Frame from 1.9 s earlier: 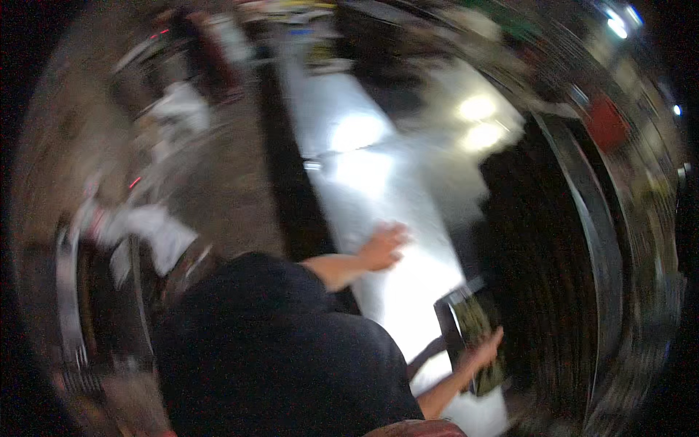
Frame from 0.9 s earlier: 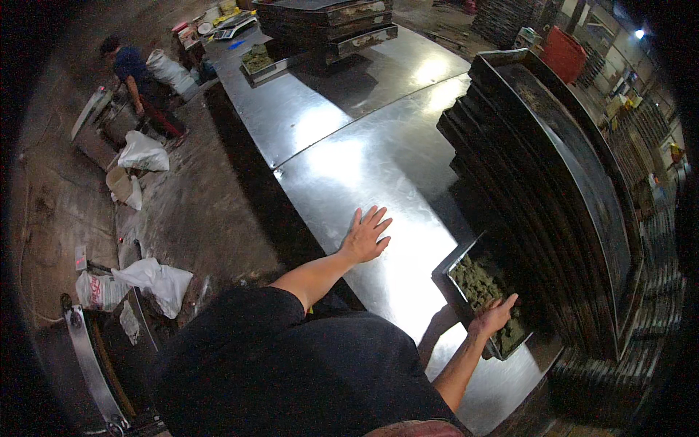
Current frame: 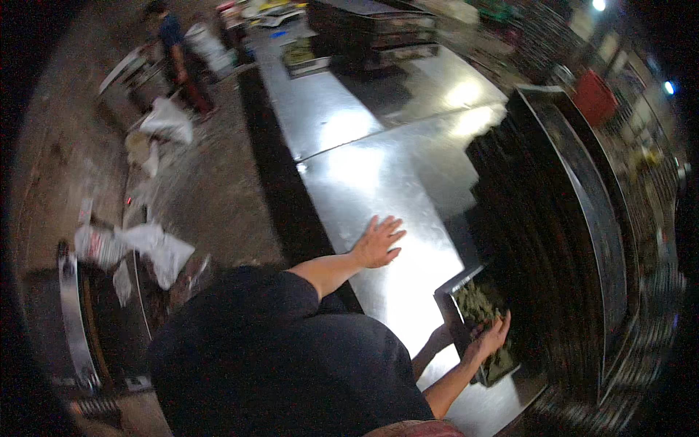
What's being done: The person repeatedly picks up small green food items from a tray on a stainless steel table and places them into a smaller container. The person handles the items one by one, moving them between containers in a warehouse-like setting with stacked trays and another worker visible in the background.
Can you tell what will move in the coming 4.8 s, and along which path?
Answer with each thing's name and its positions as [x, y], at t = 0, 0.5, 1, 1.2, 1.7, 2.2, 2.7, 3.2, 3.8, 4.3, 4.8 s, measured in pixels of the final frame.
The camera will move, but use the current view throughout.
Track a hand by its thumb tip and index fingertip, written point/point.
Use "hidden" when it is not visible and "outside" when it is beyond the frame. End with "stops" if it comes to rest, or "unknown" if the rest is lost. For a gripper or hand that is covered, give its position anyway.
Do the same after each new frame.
handful of green paste: [490, 327] [491, 330] [485, 325] [482, 329] [469, 348] [474, 331] [486, 337] [464, 319] [464, 315] [482, 333] hidden
right hand: [500, 318]/[508, 310] [507, 318]/[504, 322] [497, 317]/[496, 310] [495, 321]/[492, 314] [481, 338]/[478, 333] [494, 319]/[480, 322] [503, 331]/[496, 326] [483, 313]/[479, 311] [479, 311]/[474, 307] [487, 319]/[480, 324] [446, 279]/[445, 277]

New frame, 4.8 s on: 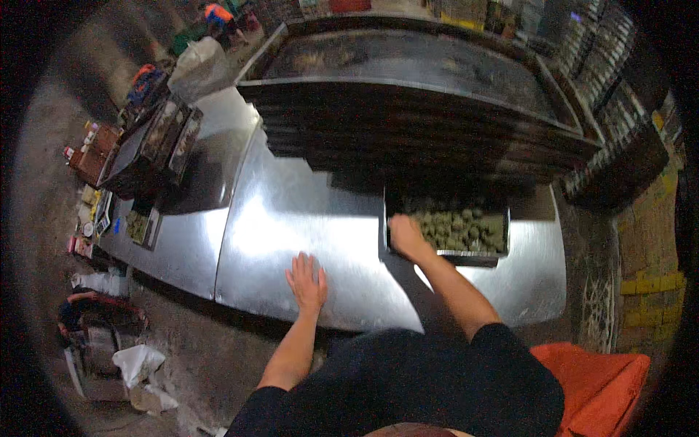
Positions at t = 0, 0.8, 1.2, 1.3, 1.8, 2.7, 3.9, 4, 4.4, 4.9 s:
handful of green paste: [398, 227] [439, 212] [446, 214] [438, 212] [438, 220] [450, 228] [477, 233] [482, 224] [479, 243] [491, 238]
right hand: [394, 230]/[393, 230] [445, 192]/[437, 196] [443, 193]/[441, 206] [436, 200]/[434, 199] [435, 208]/[431, 203] [457, 201]/[452, 228] [492, 204]/[484, 225] [497, 200]/[485, 213] [491, 217]/[487, 240] [497, 215]/[487, 235]

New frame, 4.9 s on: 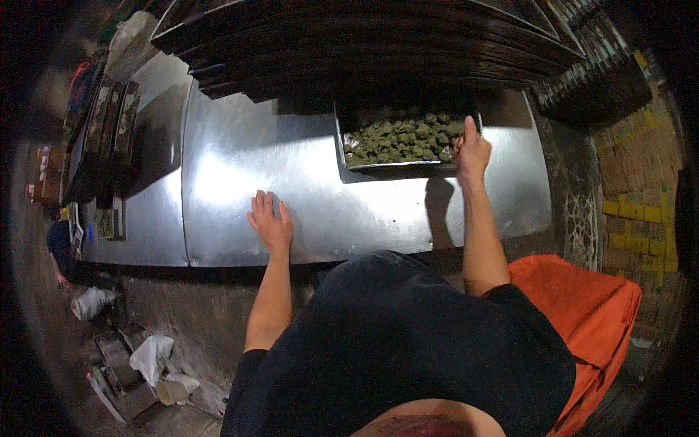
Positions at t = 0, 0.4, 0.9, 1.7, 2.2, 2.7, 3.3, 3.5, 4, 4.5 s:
handful of green paste: hidden hidden hidden [365, 107] [361, 119] [381, 119] [396, 129] [397, 132] [399, 123] [398, 125]
right hand: [465, 121]/[457, 143] [355, 128]/[359, 103] [356, 117]/[353, 103] [358, 122]/[362, 102] [368, 131]/[357, 109] [375, 123]/[374, 107] [382, 108]/[396, 118] [382, 105]/[396, 126] [395, 115]/[391, 106] [391, 95]/[400, 128]

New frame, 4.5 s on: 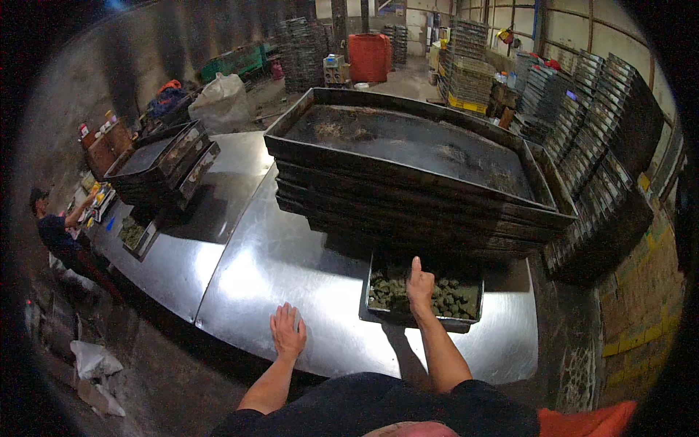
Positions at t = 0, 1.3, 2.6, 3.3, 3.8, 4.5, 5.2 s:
handful of green paste: [414, 283] [421, 281] [414, 283] [440, 296] hidden hidden hidden
handful of green paste: hidden hidden hidden hidden [389, 286] [397, 282] [415, 287]
right hand: [415, 258]/[416, 286] [421, 259]/[416, 272] [424, 265]/[415, 274] [428, 292]/[433, 287] [381, 290]/[383, 282] [392, 288]/[394, 278] [404, 297]/[421, 269]

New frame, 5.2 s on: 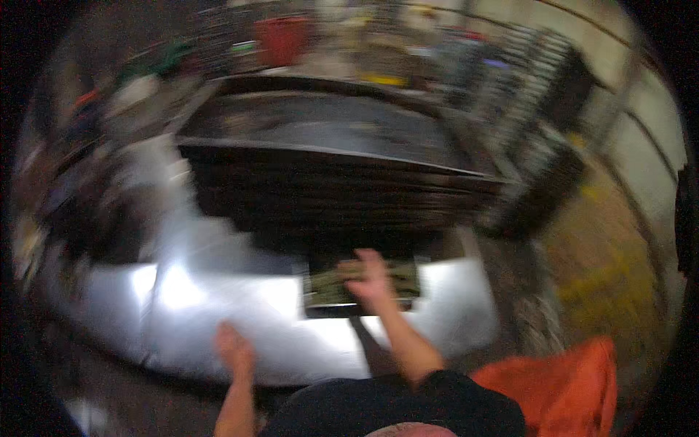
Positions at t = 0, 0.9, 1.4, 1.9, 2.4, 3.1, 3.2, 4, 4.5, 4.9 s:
handful of green paste: [356, 273] [394, 288] [349, 286] [359, 285] [350, 281] [361, 274] [353, 272] [353, 274] [359, 277] [364, 277]
right hand: [348, 285]/[358, 254] [393, 275]/[384, 272] [344, 266]/[340, 269] [361, 261]/[356, 284] [348, 271]/[340, 267] [362, 252]/[356, 276] [356, 254]/[349, 269] [349, 266]/[347, 260] [356, 257]/[362, 281] [368, 258]/[356, 268]

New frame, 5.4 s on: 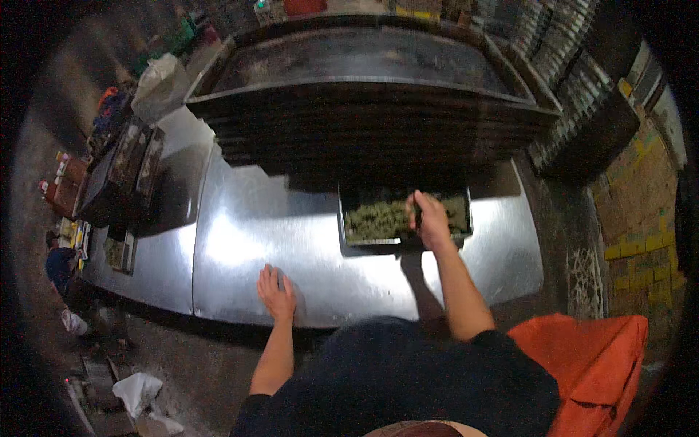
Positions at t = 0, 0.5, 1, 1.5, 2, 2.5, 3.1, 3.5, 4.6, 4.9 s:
handful of green paste: hidden hidden [355, 224] [373, 205] [390, 208] [380, 208] [381, 215] [384, 210] [390, 216] [396, 214]
right hand: [418, 189]/[410, 201] [417, 200]/[425, 193] [351, 233]/[354, 231] [375, 199]/[370, 197] [390, 183]/[385, 192] [381, 181]/[377, 191] [377, 206]/[375, 198] [378, 193]/[373, 201] [382, 208]/[384, 201] [399, 186]/[395, 216]

